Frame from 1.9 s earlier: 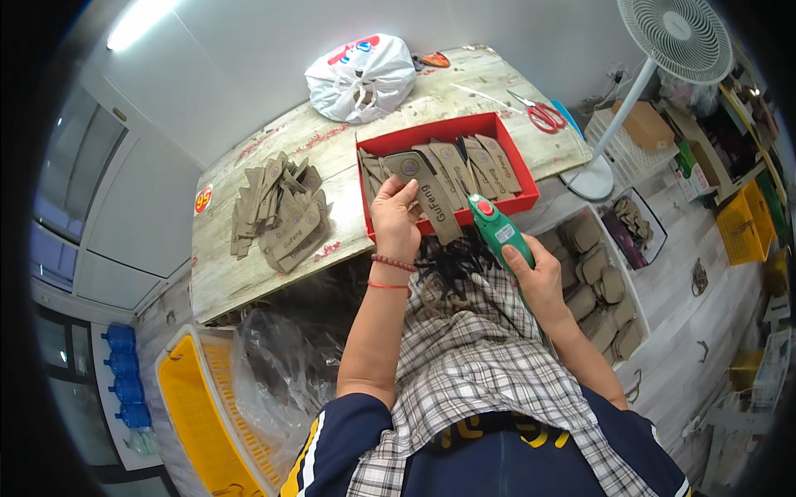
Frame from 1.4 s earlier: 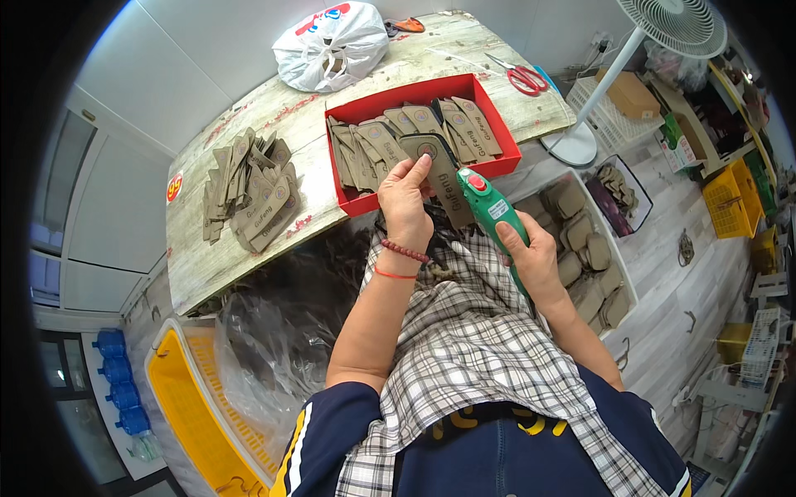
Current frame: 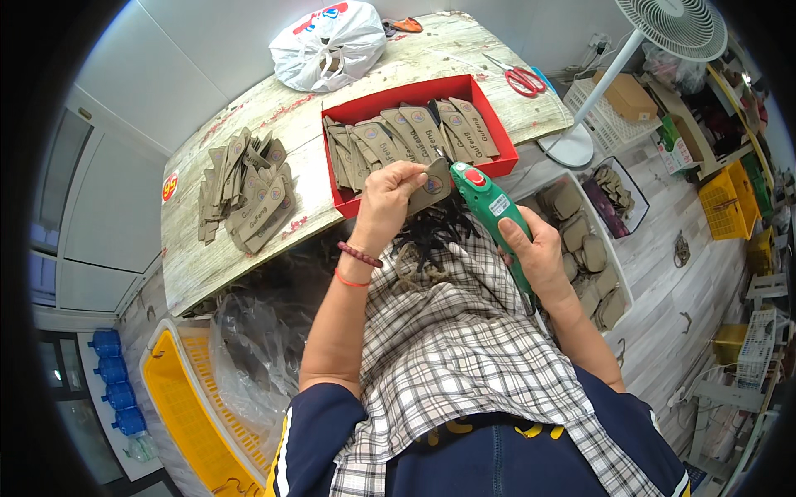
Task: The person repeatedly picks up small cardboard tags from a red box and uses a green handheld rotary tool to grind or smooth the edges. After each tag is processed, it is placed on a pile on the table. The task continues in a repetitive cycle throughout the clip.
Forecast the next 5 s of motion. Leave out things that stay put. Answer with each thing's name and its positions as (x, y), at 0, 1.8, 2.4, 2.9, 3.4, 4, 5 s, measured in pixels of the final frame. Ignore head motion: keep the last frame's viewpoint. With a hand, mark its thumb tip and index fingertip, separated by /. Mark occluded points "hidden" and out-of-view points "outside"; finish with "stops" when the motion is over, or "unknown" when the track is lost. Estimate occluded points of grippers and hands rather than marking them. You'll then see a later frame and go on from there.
brown GuFeng tag: (423, 190) (259, 205) (259, 205) (259, 205) hidden hidden hidden
brown GuFeng tag: (424, 134) (450, 187) (422, 185) (427, 197) (341, 199) (253, 207) (253, 207)
brown GuFeng tag: hidden (424, 132) (424, 132) (424, 132) (424, 132) (388, 128) (449, 188)
left hand: (420, 178)/(421, 174) (432, 161)/(432, 162) (421, 157)/(426, 158) (432, 175)/(432, 177) (300, 157)/(289, 139) (370, 111)/(364, 111) (424, 161)/(419, 160)

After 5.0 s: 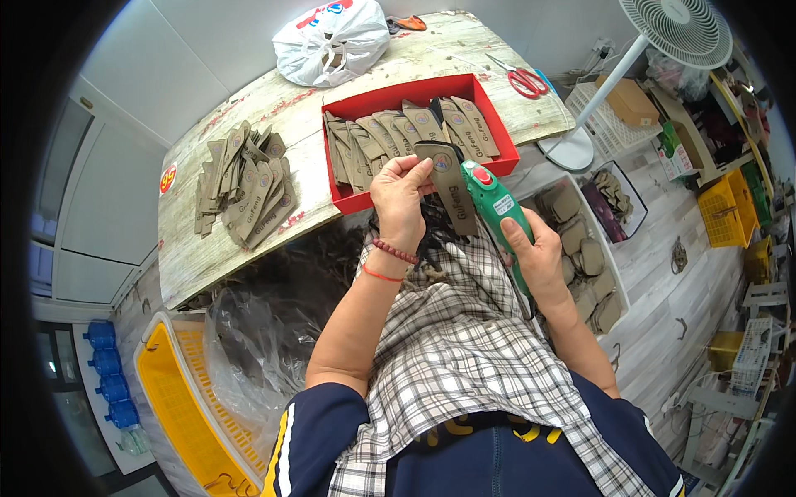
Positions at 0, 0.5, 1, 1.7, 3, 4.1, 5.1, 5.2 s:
brown GuFeng tag: (451, 188) (421, 182) (431, 187) (255, 208) stops
brown GuFeng tag: (423, 127) (423, 127) (423, 127) (423, 127) (441, 159) (432, 185) (424, 192) (422, 190)
left hand: (427, 159)/(421, 158) (418, 153)/(418, 146) (430, 164)/(434, 156) (331, 143)/(314, 122) (412, 131)/(413, 130) (436, 152)/(437, 151) (435, 175)/(431, 175) (432, 175)/(429, 175)

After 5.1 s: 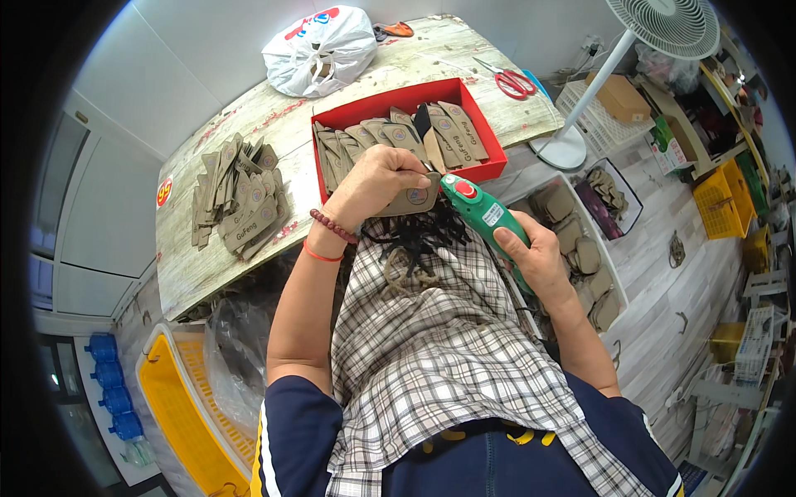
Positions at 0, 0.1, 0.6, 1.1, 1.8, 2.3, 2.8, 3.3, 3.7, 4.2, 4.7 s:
brown GuFeng tag: (408, 199) (406, 197) (405, 195) (262, 186) (250, 207) (250, 207) (250, 207) (250, 207) (250, 207) hidden hidden
brown GuFeng tag: (403, 138) (403, 138) (403, 138) (403, 138) (406, 139) (416, 162) (439, 190) (408, 196) (404, 211) (306, 209) (249, 211)
brown GuFeng tag: hidden hidden hidden hidden hidden hidden (384, 138) (384, 138) (384, 138) (384, 138) (410, 144)
left hand: (421, 181)/(418, 181) (419, 181)/(416, 181) (419, 180)/(414, 181) (278, 165)/(273, 161) (391, 127)/(385, 126) (397, 133)/(398, 134) (421, 157)/(423, 160) (422, 162)/(423, 164) (427, 184)/(420, 187) (273, 174)/(267, 165) (400, 122)/(393, 121)

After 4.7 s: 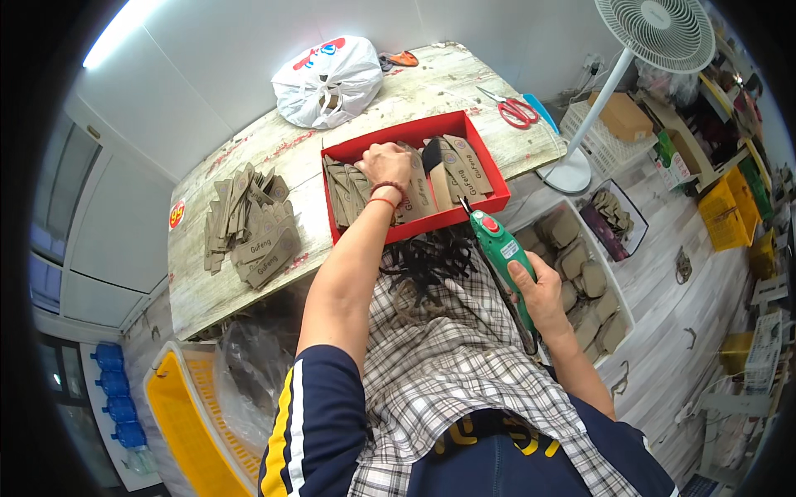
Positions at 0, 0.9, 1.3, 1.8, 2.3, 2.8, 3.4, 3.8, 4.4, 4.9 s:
brown GuFeng tag: (415, 181) (418, 211) (440, 229) (421, 232) (426, 231) (280, 215) (259, 240) stops
brown GuFeng tag: hidden hidden (389, 191) (389, 191) (389, 191) (389, 191) (389, 191) (397, 189) (419, 229) (439, 241)
left hand: (406, 154)/(399, 153) (406, 174)/(406, 174) (427, 187)/(426, 189) (421, 191)/(426, 190) (429, 200)/(434, 201) (285, 201)/(283, 194) (392, 181)/(382, 157) (388, 173)/(381, 161) (399, 174)/(398, 174) (422, 189)/(425, 191)
right hand: (510, 263)/(507, 261) (491, 254)/(494, 242) (498, 254)/(499, 244) (499, 257)/(497, 248) (501, 257)/(497, 247) (511, 255)/(506, 249) (508, 258)/(505, 255) (502, 253)/(500, 244) (494, 261)/(498, 249) (500, 257)/(498, 248)

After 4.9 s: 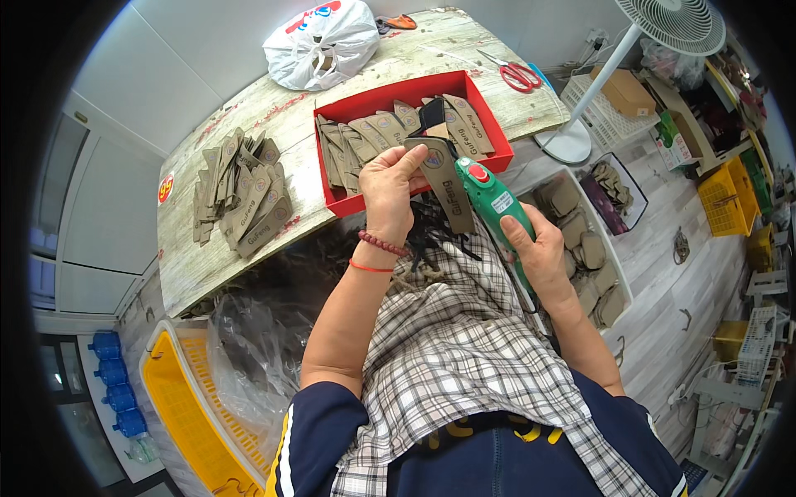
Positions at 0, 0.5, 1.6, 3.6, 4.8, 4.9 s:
brown GuFeng tag: (445, 184) (417, 189) hidden (253, 215) stops
brown GuFeng tag: hidden hidden (399, 140) (425, 186) (386, 201) (385, 202)
left hand: (421, 146)/(424, 149) (424, 154)/(423, 155) (290, 164)/(281, 146) (427, 158)/(429, 158) (401, 173)/(402, 171) (403, 174)/(404, 172)
right hand: (503, 219)/(501, 211) (506, 224)/(504, 215) (511, 219)/(504, 219) (505, 226)/(503, 217) (477, 234)/(477, 218) (477, 234)/(478, 219)

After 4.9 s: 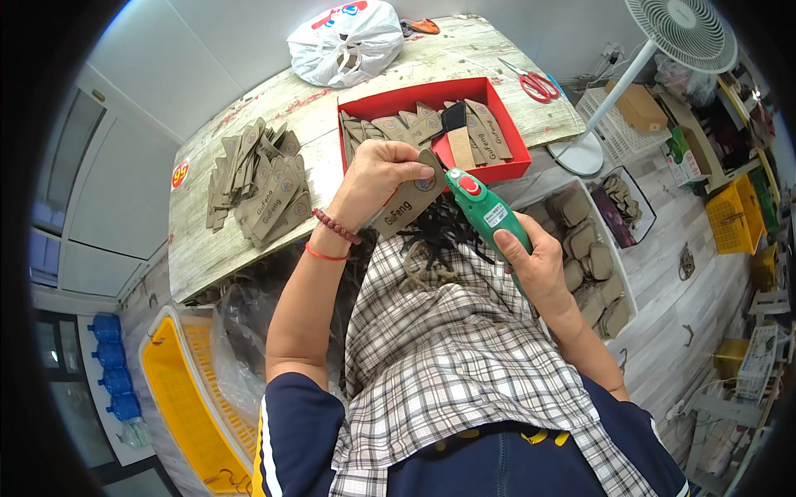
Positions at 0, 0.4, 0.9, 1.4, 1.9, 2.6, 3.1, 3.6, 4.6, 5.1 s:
brown GuFeng tag: (408, 199) (401, 214) (328, 209) (269, 208) (269, 208) (269, 208) (269, 208) (269, 208) hidden hidden
brown GuFeng tag: hidden hidden hidden (439, 147) (449, 141) (474, 177) (457, 161) (371, 153) (280, 203) (280, 203)
brown GuFeng tag: hidden hidden hidden hidden hidden hidden hidden hidden (417, 102) (457, 129)
left hand: (426, 173)/(427, 171) (424, 189)/(420, 187) (334, 149)/(327, 135) (433, 117)/(427, 119) (426, 114)/(424, 114) (462, 149)/(463, 148) (449, 143)/(456, 143) (363, 139)/(372, 140) (416, 92)/(414, 92) (437, 108)/(438, 109)
right hand: (497, 234)/(496, 221) (491, 232)/(490, 217) (524, 235)/(519, 230) (536, 235)/(530, 233) (512, 209)/(512, 200) (527, 210)/(523, 205) (526, 217)/(520, 210) (539, 210)/(530, 206) (527, 211)/(523, 208) (520, 197)/(524, 188)

